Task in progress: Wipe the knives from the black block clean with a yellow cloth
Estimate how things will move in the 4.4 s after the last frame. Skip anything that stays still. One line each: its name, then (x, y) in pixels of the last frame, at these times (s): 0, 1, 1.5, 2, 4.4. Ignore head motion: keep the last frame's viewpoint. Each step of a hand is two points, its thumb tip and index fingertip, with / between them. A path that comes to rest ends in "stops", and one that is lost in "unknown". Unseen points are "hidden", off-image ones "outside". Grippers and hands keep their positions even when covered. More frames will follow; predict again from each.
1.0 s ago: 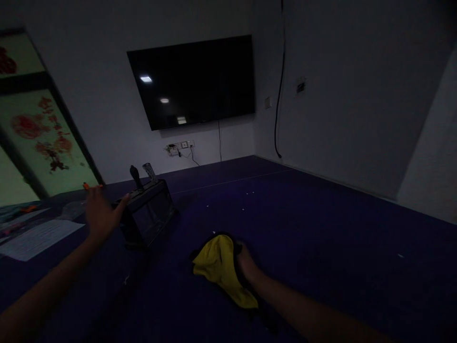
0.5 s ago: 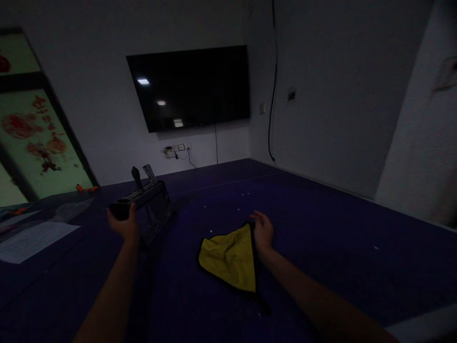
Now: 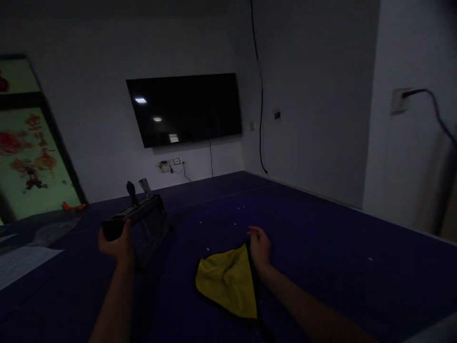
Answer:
black knife block with knives: (141, 229) (214, 216) (261, 202) (268, 206) (270, 204)
right hand: (253, 231)/(248, 228) (241, 192)/(234, 179) (263, 192)/(284, 180) (267, 197)/(292, 189) unknown

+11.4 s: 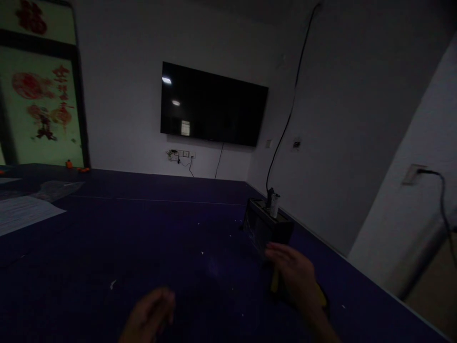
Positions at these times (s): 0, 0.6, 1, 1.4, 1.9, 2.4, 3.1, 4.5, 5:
black knife block with knives: (267, 227) (267, 227) (263, 231) (261, 230) (238, 218) (200, 235) (162, 230) (150, 246) (150, 246)
yellow cloth with black trim: (286, 286) (286, 286) (286, 286) (286, 286) (286, 286) (286, 286) (286, 286) (286, 286) (285, 299)
right hand: (275, 254)/(275, 249) (269, 210)/(302, 217) (275, 214)/(299, 221) (275, 214)/(296, 220) (266, 202)/(271, 196) (234, 203)/(228, 197) (237, 208)/(241, 201) unknown

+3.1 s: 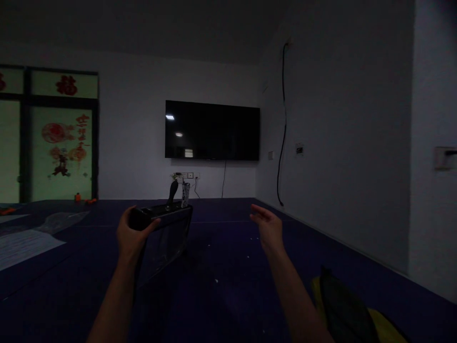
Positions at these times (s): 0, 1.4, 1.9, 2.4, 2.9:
black knife block with knives: (163, 242) (145, 248) stops
yellow cloth with black trim: (351, 313) (351, 313) (344, 321) (217, 267) (220, 277)
left hand: (159, 218)/(137, 207) (117, 208)/(115, 207) (149, 199)/(151, 208) (213, 244)/(206, 231) (217, 257)/(211, 254)

